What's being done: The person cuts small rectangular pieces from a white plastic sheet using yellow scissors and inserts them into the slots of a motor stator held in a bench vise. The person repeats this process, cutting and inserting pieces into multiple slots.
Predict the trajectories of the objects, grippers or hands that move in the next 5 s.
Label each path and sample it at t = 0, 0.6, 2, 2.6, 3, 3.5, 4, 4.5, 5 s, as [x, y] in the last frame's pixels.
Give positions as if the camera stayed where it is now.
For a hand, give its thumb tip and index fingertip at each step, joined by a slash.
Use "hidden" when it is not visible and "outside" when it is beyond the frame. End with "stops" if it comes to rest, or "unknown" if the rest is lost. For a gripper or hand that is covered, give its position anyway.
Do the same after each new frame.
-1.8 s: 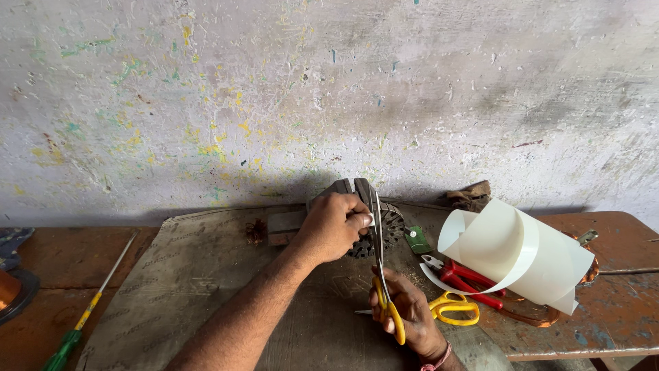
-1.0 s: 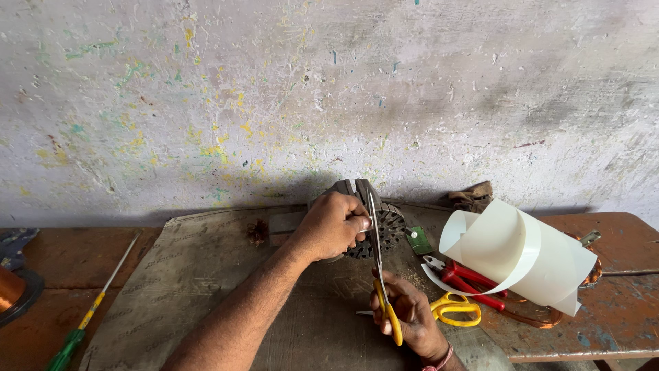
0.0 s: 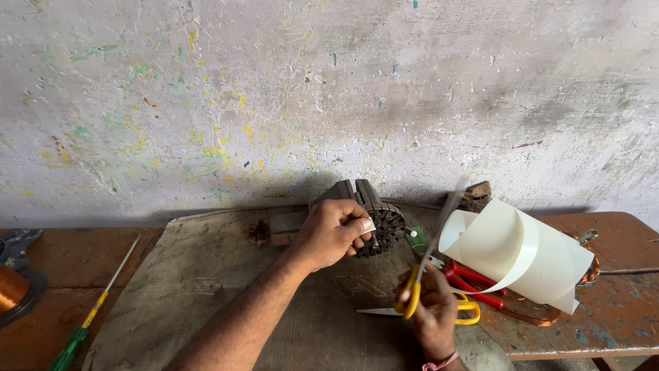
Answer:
yellow-handled scissors: [423, 263] [406, 274] [361, 298] stops
small white plastic piece: [368, 226] [358, 241] [363, 234] [354, 230] hidden hidden hidden hidden [347, 232]
left hand: [366, 223]/[367, 228] [353, 240]/[355, 238] [319, 208]/[325, 204] [331, 216]/[353, 219] [331, 216]/[351, 220] [332, 217]/[351, 223] [332, 218]/[351, 224] [332, 218]/[351, 223] [337, 223]/[350, 218]
right hand: [403, 292]/[416, 260] [394, 293]/[401, 292] [362, 240]/[366, 232] [352, 231]/[354, 231] [351, 232]/[354, 231] [346, 237]/[347, 230] [349, 229]/[348, 232] [344, 234]/[353, 237] [349, 238]/[351, 233]

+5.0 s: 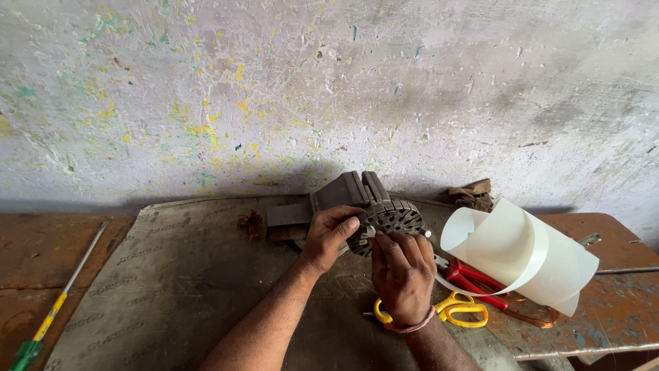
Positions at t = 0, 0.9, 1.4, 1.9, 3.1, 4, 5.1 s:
left hand: [354, 220]/[366, 215] [363, 234]/[366, 221] [369, 231]/[365, 222] [370, 232]/[367, 222] [375, 229]/[371, 225] [357, 223]/[362, 221] [357, 221]/[364, 225]
right hand: [374, 240]/[379, 235] [390, 248]/[394, 246] [408, 249]/[412, 248] [398, 255]/[402, 256] [397, 259]/[398, 258] [371, 237]/[396, 198] [379, 230]/[396, 198]

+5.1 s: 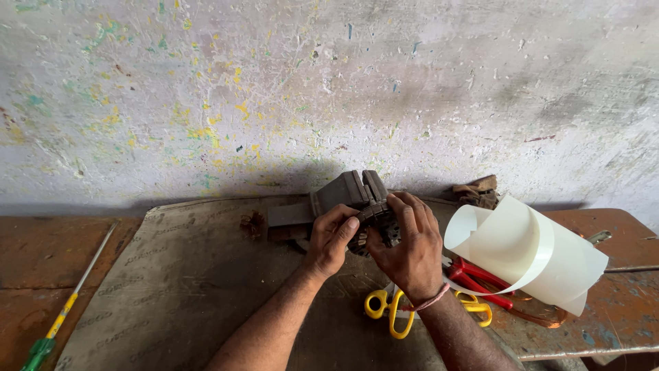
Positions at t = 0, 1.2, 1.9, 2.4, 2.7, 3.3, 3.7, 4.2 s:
yellow-handled scissors: [394, 290] [394, 290] [394, 290] [394, 290] [394, 290] [395, 290] [399, 286] [437, 289]
long white plastic strip: [545, 249] [545, 249] [549, 246] [550, 254] [532, 270] [477, 243] [504, 253] [484, 185]
left hand: [354, 219]/[361, 223] [354, 217]/[364, 221] [326, 208]/[341, 204] [338, 222]/[343, 228] [388, 302]/[381, 279] [375, 277]/[374, 264] [398, 278]/[398, 269] [396, 197]/[396, 188]
right hand: [375, 229]/[390, 196] [386, 248]/[375, 230] [437, 272]/[444, 256] [426, 272]/[415, 263] [402, 295]/[391, 284] [387, 298]/[400, 295] [383, 284]/[387, 275] [434, 330]/[441, 294]

